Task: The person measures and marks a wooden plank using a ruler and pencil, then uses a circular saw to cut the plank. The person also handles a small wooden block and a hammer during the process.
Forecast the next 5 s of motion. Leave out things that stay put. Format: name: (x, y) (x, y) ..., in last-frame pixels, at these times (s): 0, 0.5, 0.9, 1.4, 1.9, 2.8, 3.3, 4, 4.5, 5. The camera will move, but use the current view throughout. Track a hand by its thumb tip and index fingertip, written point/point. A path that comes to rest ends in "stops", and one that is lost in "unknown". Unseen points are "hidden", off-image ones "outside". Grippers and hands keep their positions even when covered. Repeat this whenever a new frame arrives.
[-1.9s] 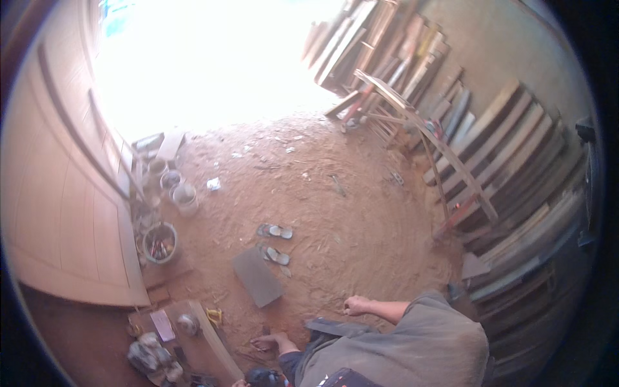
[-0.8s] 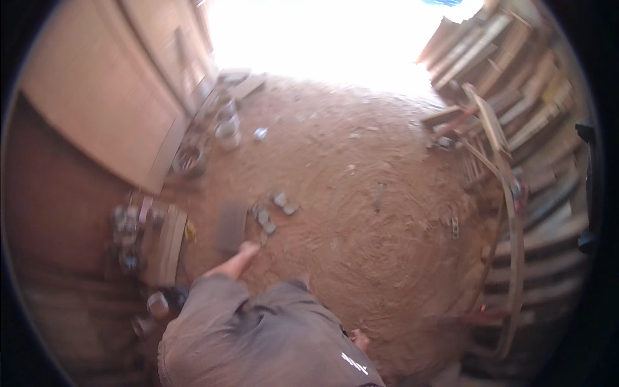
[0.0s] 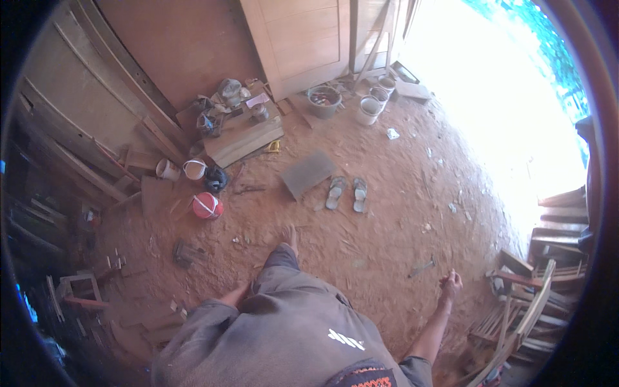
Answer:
eyeglasses: hidden hidden hidden hidden (272, 112) (256, 26) (200, 30) (170, 156) outside hidden
left hand: (245, 284)/(245, 287) (241, 219)/(248, 217) (224, 179)/(230, 177) (212, 139)/(214, 141) (202, 181)/(205, 188) (206, 57)/(207, 59) (166, 48)/(173, 42) (109, 67)/(108, 51) (529, 259)/(562, 280) unknown
right hand: (451, 271)/(447, 274) (320, 216)/(319, 219) (306, 164)/(308, 168) (268, 117)/(270, 121) (272, 118)/(271, 119) (251, 31)/(252, 35) (199, 47)/(209, 45) (138, 280)/(120, 293) unknown

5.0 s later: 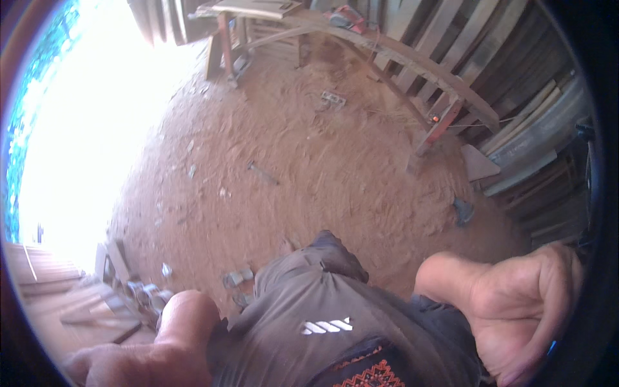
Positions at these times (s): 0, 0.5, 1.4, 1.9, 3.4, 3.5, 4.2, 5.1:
metal try square: hidden (270, 1) (270, 1) (270, 1) (276, 13) (276, 13) (276, 13) (247, 7)

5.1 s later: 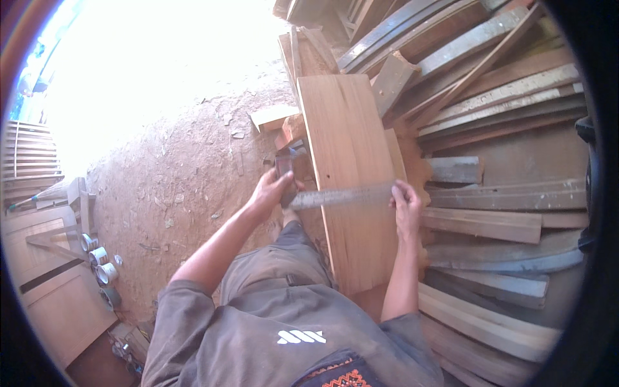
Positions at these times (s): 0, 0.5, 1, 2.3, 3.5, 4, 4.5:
metal try square: (334, 196) (321, 132) (322, 133) (214, 254) (212, 250) (215, 248) (211, 241)
left hand: (292, 171)/(295, 175) (283, 113)/(287, 119) (283, 114)/(287, 121) (218, 262)/(216, 258) (221, 274)/(214, 278) (220, 273)/(213, 275) (216, 270)/(211, 272)
right hand: (395, 187)/(395, 182) (380, 124)/(379, 122) (381, 125)/(380, 122) (280, 255)/(282, 254) (336, 226)/(341, 215) (360, 244)/(373, 238) (364, 235)/(373, 234)

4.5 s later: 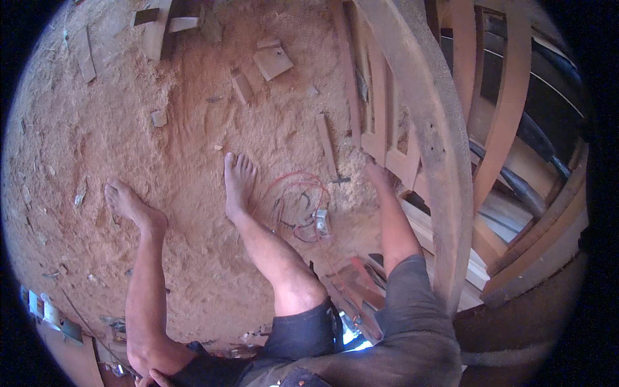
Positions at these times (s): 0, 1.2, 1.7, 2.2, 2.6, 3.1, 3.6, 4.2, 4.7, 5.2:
metal try square: (102, 343) (133, 336) (163, 380) (249, 362) outside hidden (484, 365) (466, 259) (470, 277) (473, 297)
wooden marking gauge: hidden (327, 276) hidden (572, 285) hidden hidden hidden hidden hidden hidden
hammer with green handle: hidden hidden hidden (147, 297) (147, 297) (147, 297) (147, 297) (147, 297) (147, 297) (150, 258)
left hand: (153, 368)/(150, 377) (163, 334)/(151, 330) (178, 377)/(171, 366) (250, 367)/(252, 359) (219, 359)/(220, 349) unknown
right hand: (367, 156)/(377, 152) (339, 275)/(335, 262) unknown

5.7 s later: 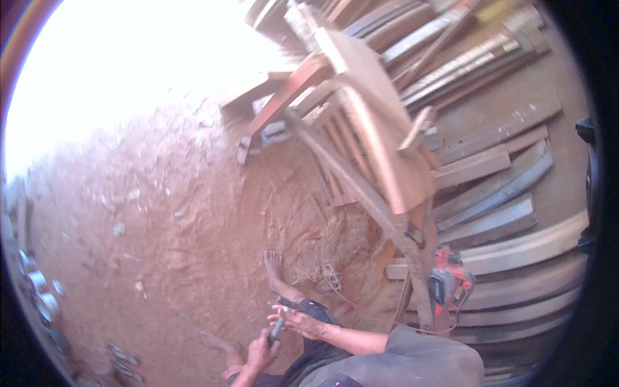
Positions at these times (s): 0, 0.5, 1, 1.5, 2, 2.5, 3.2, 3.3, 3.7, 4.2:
wooden marking gauge: (414, 134) (414, 134) (388, 137) (378, 161) (329, 141) (328, 122) (299, 141) (283, 151) (270, 156) (276, 145)
hammer with green handle: (277, 327) (425, 137) (413, 121) (416, 142) (430, 110) (416, 104) (462, 117) (518, 123) (559, 176) (439, 137)
left hand: (276, 340)/(267, 334) (254, 307)/(238, 293) (271, 259)/(258, 248) (363, 120)/(349, 135) (348, 142)/(334, 133) (351, 118)/(336, 111) (324, 144)/(307, 129) (306, 154)/(292, 142) (291, 160)/(281, 149) (295, 177)/(274, 145)
right hand: (280, 311)/(275, 313) (424, 133)/(422, 133) (411, 115)/(410, 117) (407, 129)/(400, 131) (421, 97)/(411, 98) (425, 118)/(426, 85) (451, 120)/(451, 125) (502, 111)/(498, 123) (548, 163)/(535, 162) (429, 144)/(428, 150)

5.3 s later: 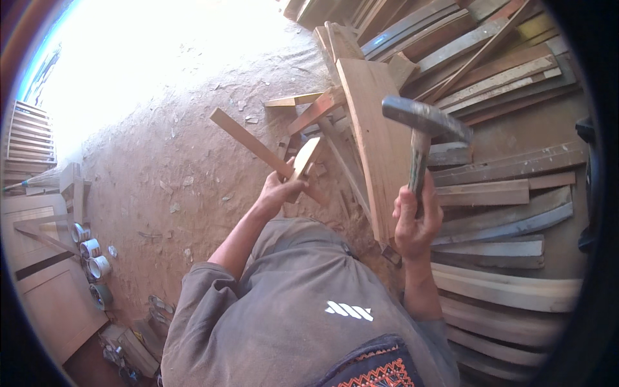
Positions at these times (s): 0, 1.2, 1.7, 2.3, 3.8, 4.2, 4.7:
metal try square: (391, 254) (391, 254) (391, 254) hidden (412, 234) (439, 245) (406, 196)
wooden marking gauge: (293, 171) (296, 169) (291, 175) (287, 181) (296, 160) (303, 171) (313, 187)
hammer with green handle: (419, 160) (339, 150) (313, 144) (303, 158) (390, 208) stops
left hand: (305, 185)/(297, 164) (303, 194)/(293, 177) (297, 195)/(289, 183) (294, 198)/(287, 183) (293, 158)/(302, 154) (303, 170)/(307, 167) (310, 184)/(316, 179)
right hand: (400, 193)/(410, 169) (363, 168)/(354, 137) (337, 181)/(333, 149) (325, 190)/(320, 162) (399, 251)/(403, 253) (433, 257)/(432, 256) (410, 198)/(409, 195)

